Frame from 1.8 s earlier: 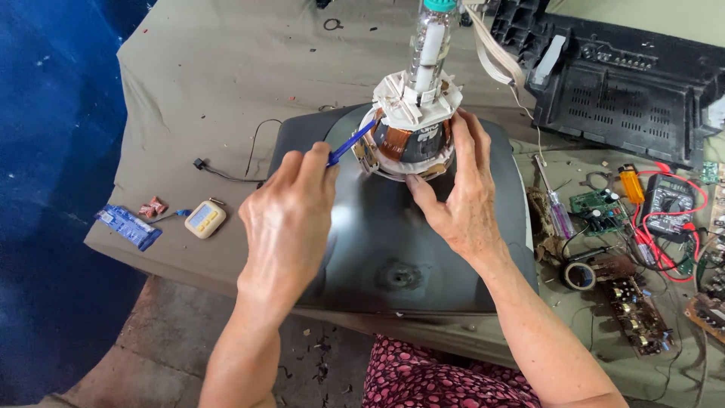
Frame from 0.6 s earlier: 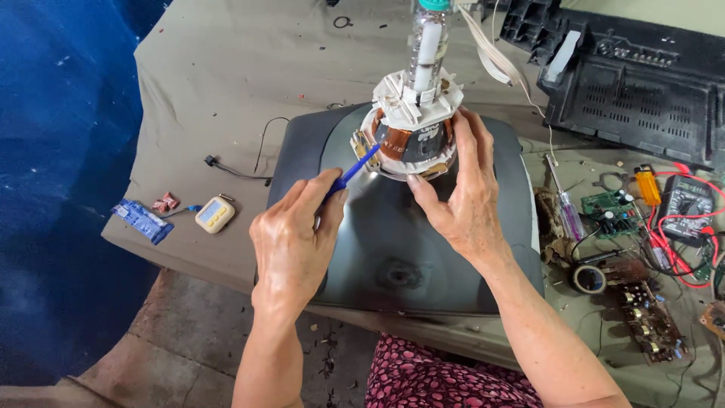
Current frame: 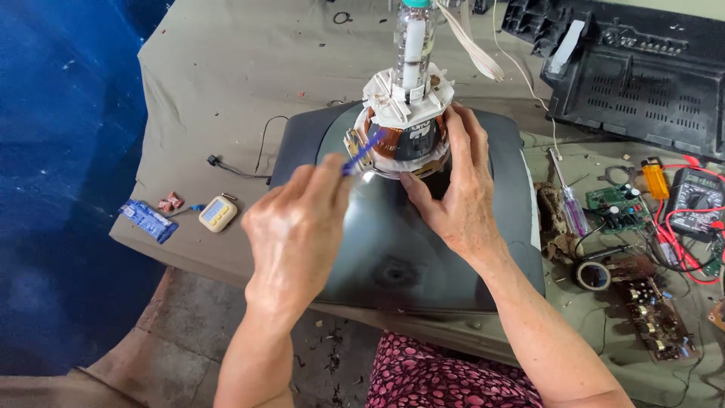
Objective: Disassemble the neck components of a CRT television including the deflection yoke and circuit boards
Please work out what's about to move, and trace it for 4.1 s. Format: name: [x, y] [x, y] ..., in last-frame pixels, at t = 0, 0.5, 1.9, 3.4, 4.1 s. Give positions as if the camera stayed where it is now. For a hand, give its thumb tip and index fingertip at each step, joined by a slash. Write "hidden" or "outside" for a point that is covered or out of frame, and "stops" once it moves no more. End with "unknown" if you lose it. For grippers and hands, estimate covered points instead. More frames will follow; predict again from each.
blue screwdriver: [349, 167] [342, 190] [338, 198] [361, 182] [348, 230]
left hand: [348, 180]/[348, 162] [336, 196]/[337, 185] [336, 210]/[337, 196] [358, 196]/[357, 183] [343, 243]/[344, 226]
right hand: [402, 170]/[445, 107] [406, 171]/[449, 108] [401, 177]/[442, 116] [396, 182]/[436, 120] [399, 186]/[440, 126]

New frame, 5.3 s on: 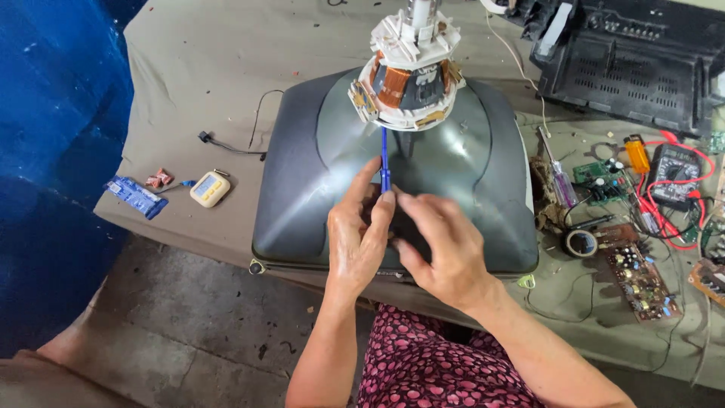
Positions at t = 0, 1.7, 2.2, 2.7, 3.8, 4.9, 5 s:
blue screwdriver: [385, 172] [484, 92] [505, 12] [500, 18] [522, 3] [468, 20] [465, 16]
left hand: [383, 195]/[381, 162] outside unknown
right hand: [396, 237]/[403, 199] [508, 126]/[493, 93] [524, 57]/[516, 23] [523, 58]/[511, 28] [535, 28]/outside [475, 54]/[474, 20] [474, 51]/[473, 17]

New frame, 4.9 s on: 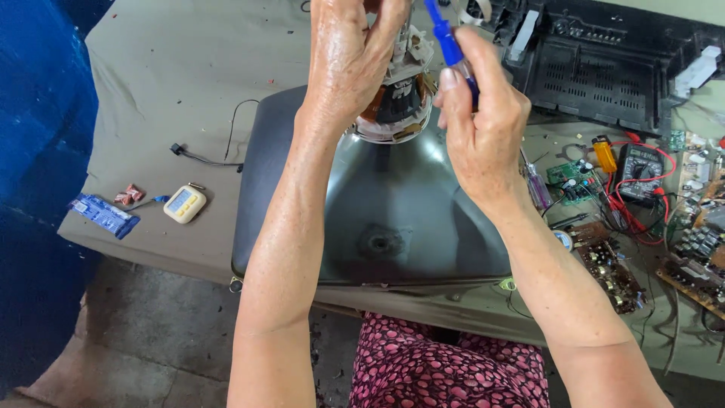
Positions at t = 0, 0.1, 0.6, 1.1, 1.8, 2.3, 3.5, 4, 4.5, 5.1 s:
blue screwdriver: [445, 37] [442, 33] [449, 41] [449, 37] [474, 26] [481, 37] [447, 32] [445, 45] [440, 37] [456, 41]
right hand: [453, 71]/[451, 37] [452, 68]/[449, 34] [457, 76]/[452, 39] [456, 69]/[444, 38] [487, 55]/[482, 16] [493, 68]/[478, 41] [448, 62]/[456, 24] [451, 76]/[430, 53] [443, 69]/[443, 34] [466, 77]/[423, 65]

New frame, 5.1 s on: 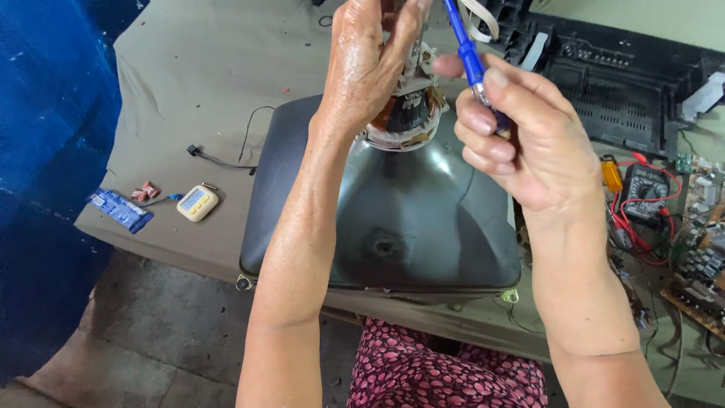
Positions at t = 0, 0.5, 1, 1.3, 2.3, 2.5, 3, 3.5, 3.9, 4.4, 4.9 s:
blue screwdriver: [468, 53] [511, 22] [496, 47] [497, 53] [420, 73] [404, 66] [414, 62] [504, 115] [661, 148] [597, 203] [579, 215]
small circuit board with white socket and ribbon cables: hidden hidden hidden hidden hidden hidden hidden hidden [580, 97] [549, 197] [535, 219]
left hand: outside/[398, 19] [406, 8]/[394, 31] outside/[406, 7] outside outside/[374, 20] outside/[378, 24] outside unknown
right hand: [476, 86]/[437, 74] [528, 38]/[515, 57] [512, 75]/[496, 59] [512, 74]/[498, 56] [413, 96]/[404, 78] [395, 92]/[387, 78] [407, 80]/[387, 81] [490, 139]/[482, 130] [645, 171]/[593, 157] [566, 224]/[566, 224] [549, 230]/[549, 223]

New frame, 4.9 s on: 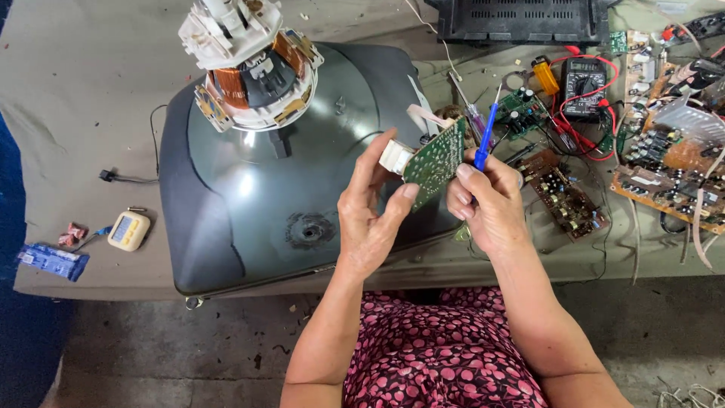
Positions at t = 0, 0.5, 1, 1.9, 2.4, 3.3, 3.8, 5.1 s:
blue screwdriver: [484, 145] [498, 167] [501, 204] [431, 304] [504, 221] [465, 196] [507, 195] [495, 180]
small circuit board with white socket and ribbon cables: [434, 165] [431, 180] [440, 177] [398, 183] [401, 196] [405, 205] [444, 194] [429, 180]
left hand: [412, 186]/[388, 134] [395, 185]/[390, 141] [409, 174]/[403, 135] [348, 182]/[392, 118] [345, 166]/[425, 145] [347, 174]/[429, 156] [329, 249]/[362, 220] [361, 368]/[371, 371]
right hand: [458, 170]/[457, 161] [480, 190]/[466, 184] [480, 199]/[479, 187] [426, 294]/[416, 257] [483, 226]/[463, 214] [444, 218]/[437, 225] [478, 209]/[470, 217] [468, 197]/[466, 212]

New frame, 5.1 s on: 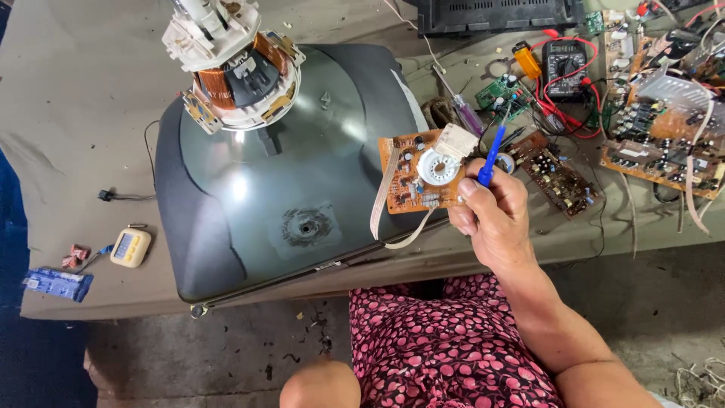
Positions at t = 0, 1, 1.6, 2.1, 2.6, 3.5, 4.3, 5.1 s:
blue screwdriver: [489, 164] [484, 170] [483, 189] [487, 175] [490, 166] [519, 187] [546, 177] [562, 139]
small circuit board with white socket and ribbon cables: [425, 171] [419, 177] [412, 185] [411, 199] [400, 211] [407, 218] [432, 208] [520, 155]
left hand: [375, 371]/[385, 373] [352, 231]/[365, 204] [387, 192]/[394, 177] [384, 193]/[399, 183] [383, 194]/[399, 184] [392, 201]/[409, 172] [420, 181]/[434, 161] [502, 155]/[498, 136]
right hand: [464, 184]/[464, 199] [462, 189]/[456, 197] [461, 200]/[453, 202] [494, 194]/[479, 176] [509, 190]/[508, 167] [564, 202]/[552, 184] [598, 182]/[573, 174] [548, 147]/[553, 128]

